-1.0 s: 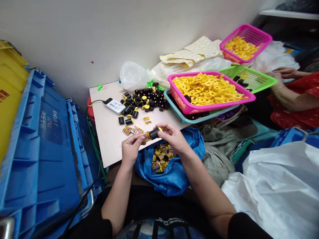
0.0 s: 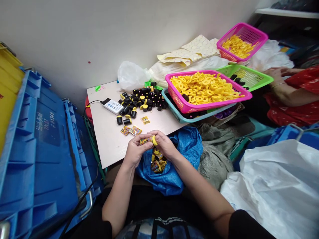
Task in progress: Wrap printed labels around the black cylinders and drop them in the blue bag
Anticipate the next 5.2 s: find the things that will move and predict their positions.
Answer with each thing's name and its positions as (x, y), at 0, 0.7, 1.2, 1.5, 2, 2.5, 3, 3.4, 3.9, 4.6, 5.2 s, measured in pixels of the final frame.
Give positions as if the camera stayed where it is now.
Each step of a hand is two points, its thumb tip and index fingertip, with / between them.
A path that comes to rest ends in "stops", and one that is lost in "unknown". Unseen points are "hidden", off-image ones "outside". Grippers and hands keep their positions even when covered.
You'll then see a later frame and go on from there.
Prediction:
black cylinder with yellow cap: (151, 141) (156, 146) hidden hidden hidden hidden hidden hidden hidden hidden hidden
black cylinder with yellow cap: (127, 121) (127, 121) (127, 121) (127, 121) (127, 121) (130, 123) (161, 139) (165, 140) (152, 136) (148, 142) hidden
yellow printed label: (146, 120) (145, 121) (143, 127) (138, 128) (112, 134) (118, 131) (139, 136) (144, 137) (143, 139) (142, 142) hidden
left hand: (153, 143)/(151, 136) (161, 147)/(161, 140) (141, 129)/(138, 131) (136, 130)/(135, 131) (113, 136)/(112, 136) (117, 134)/(116, 129) (141, 139)/(140, 135) (144, 136)/(143, 133) (141, 137)/(141, 135) (151, 144)/(147, 138) (148, 141)/(148, 136)
right hand: (156, 135)/(149, 135) (145, 123)/(145, 121) (147, 123)/(143, 129) (139, 127)/(140, 131) (119, 131)/(126, 129) (128, 127)/(130, 122) (160, 129)/(156, 134) (163, 129)/(160, 137) (152, 135)/(152, 131) (150, 138)/(144, 136) (146, 118)/(143, 118)

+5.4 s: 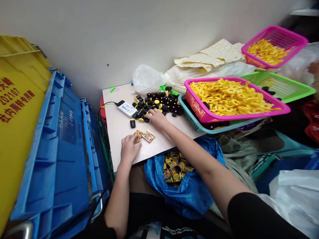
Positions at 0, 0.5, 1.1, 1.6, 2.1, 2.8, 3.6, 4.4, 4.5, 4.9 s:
black cylinder with yellow cap: (147, 119) (157, 126) (173, 143) (175, 149) (169, 147) (172, 154) hidden hidden hidden hidden
yellow printed label: (137, 139) (135, 143) (158, 150) (161, 154) (163, 151) (167, 154) hidden hidden hidden hidden
black cylinder with yellow cap: (133, 123) (133, 123) (133, 123) (133, 123) (133, 123) (133, 123) (133, 123) (154, 128) (165, 132) (178, 140)
yellow printed label: hidden hidden hidden hidden hidden (142, 138) (136, 137) (133, 135) (130, 131) (161, 147)
left hand: (140, 142)/(140, 136) (136, 143)/(135, 140) (156, 146)/(152, 144) (157, 145)/(155, 147) (166, 153)/(162, 144) (175, 160)/(170, 149) (135, 137)/(132, 135) (133, 135)/(134, 135) (132, 134)/(132, 131) (164, 147)/(159, 145)
right hand: (150, 118)/(145, 117) (157, 130)/(157, 125) (175, 142)/(170, 136) (177, 147)/(169, 142) (170, 151)/(167, 141) (174, 151)/(172, 150) (133, 120)/(130, 119) (150, 127)/(152, 122) (161, 131)/(162, 126) (183, 138)/(179, 132)

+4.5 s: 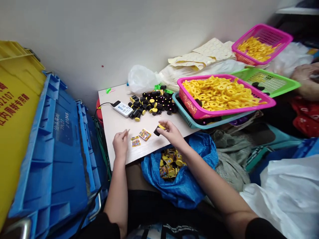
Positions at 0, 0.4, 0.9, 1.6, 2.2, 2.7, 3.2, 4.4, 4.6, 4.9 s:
black cylinder with yellow cap: (159, 129) (171, 136) (166, 143) (165, 149) (175, 154) hidden hidden hidden hidden hidden
yellow printed label: (127, 131) (156, 144) (157, 149) (158, 150) (171, 154) hidden hidden hidden hidden hidden
black cylinder with yellow cap: hidden hidden hidden hidden hidden hidden (147, 116) (144, 125) (152, 131) (160, 136)
yellow printed label: hidden hidden hidden hidden (135, 141) (135, 141) (133, 138) (134, 137) (142, 137) (150, 142)
left hand: (129, 133)/(129, 131) (158, 143)/(154, 142) (160, 146)/(157, 139) (170, 153)/(162, 143) (185, 163)/(179, 149) (134, 139)/(132, 137) (132, 138)/(131, 136) (133, 133)/(132, 132) (139, 135)/(140, 133) (150, 139)/(150, 136)
right hand: (156, 129)/(157, 124) (175, 134)/(172, 129) (167, 146)/(165, 137) (174, 152)/(166, 144) (186, 134)/(170, 134) (140, 115)/(135, 115) (147, 119)/(143, 114) (143, 127)/(143, 120) (152, 134)/(149, 126) (159, 141)/(157, 130)

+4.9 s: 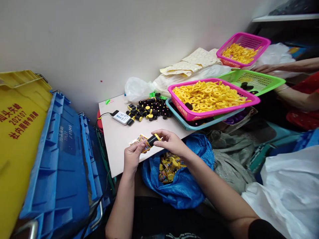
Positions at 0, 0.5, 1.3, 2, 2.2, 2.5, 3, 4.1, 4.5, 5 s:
black cylinder with yellow cap: (153, 139) (156, 147) (169, 156) hidden hidden hidden hidden hidden hidden hidden
black cylinder with yellow cap: (131, 122) (131, 122) (131, 122) (136, 126) (143, 126) (153, 133) (155, 136) (153, 151) hidden hidden
yellow printed label: hidden hidden (135, 144) (134, 144) (133, 144) (128, 140) (144, 144) (147, 150) hidden hidden
left hand: (144, 143)/(145, 141) (158, 149)/(155, 144) (134, 127)/(133, 122) (133, 145)/(132, 144) (130, 143)/(131, 142) (126, 140)/(125, 136) (142, 143)/(141, 142) (154, 152)/(155, 146) (138, 144)/(139, 141) (128, 141)/(126, 140)
right hand: (152, 144)/(151, 135) (159, 143)/(152, 142) (164, 157)/(159, 152) (136, 128)/(133, 125) (140, 130)/(140, 124) (151, 135)/(152, 129) (157, 137)/(153, 130) (166, 127)/(158, 131) (149, 118)/(148, 116) (149, 116)/(150, 110)

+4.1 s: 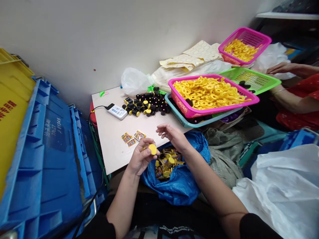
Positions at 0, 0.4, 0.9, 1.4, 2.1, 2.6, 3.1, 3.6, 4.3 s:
black cylinder with yellow cap: hidden (147, 113) (149, 111) (153, 133) (158, 140) (155, 148) hidden hidden hidden
yellow printed label: (126, 137) (126, 137) (124, 137) (141, 141) (150, 145) (149, 150) hidden hidden hidden
black cylinder with yellow cap: hidden hidden hidden hidden hidden hidden hidden (147, 113) (159, 130)
left hand: (154, 151)/(154, 144) (135, 140)/(136, 137) (124, 137)/(122, 136) (140, 140)/(139, 139) (149, 143)/(148, 139) (161, 154)/(156, 143) (157, 153)/(156, 141) (128, 139)/(125, 136) (124, 138)/(124, 133)
right hand: (166, 124)/(157, 127) (147, 114)/(146, 111) (147, 112)/(148, 105) (155, 134)/(152, 128) (158, 146)/(155, 136) (159, 145)/(152, 145) (168, 122)/(162, 127) (147, 115)/(146, 111) (158, 133)/(160, 126)

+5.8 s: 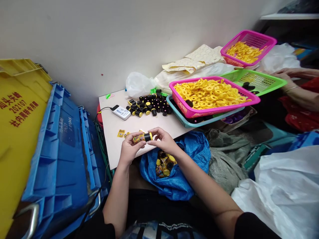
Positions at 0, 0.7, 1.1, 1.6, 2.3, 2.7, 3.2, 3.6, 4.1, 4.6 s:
black cylinder with yellow cap: (147, 137) (154, 143) (166, 154) hidden hidden hidden hidden hidden hidden hidden
yellow printed label: (139, 139) (148, 143) (161, 156) hidden hidden hidden hidden hidden hidden hidden
black cylinder with yellow cap: hidden hidden hidden hidden (159, 131) (159, 145) (162, 137) (160, 141) (167, 135) (164, 139)
yellow printed label: (121, 133) (121, 133) (121, 133) (119, 132) (135, 130) (146, 132) (151, 138) (150, 137) (147, 141) (149, 140)
left hand: (145, 140)/(142, 134) (153, 145)/(153, 139) (167, 158)/(167, 151) (121, 133)/(121, 133) (135, 140)/(133, 128) (142, 133)/(144, 131) (152, 142)/(149, 133) (151, 141)/(143, 127) (144, 137)/(143, 134) (147, 137)/(145, 135)
right hand: (148, 143)/(148, 133) (157, 137)/(151, 137) (165, 155)/(161, 148) (151, 113)/(151, 110) (160, 133)/(158, 127) (151, 135)/(149, 136) (153, 140)/(154, 143) (150, 139)/(153, 144) (167, 131)/(162, 131) (158, 133)/(157, 140)

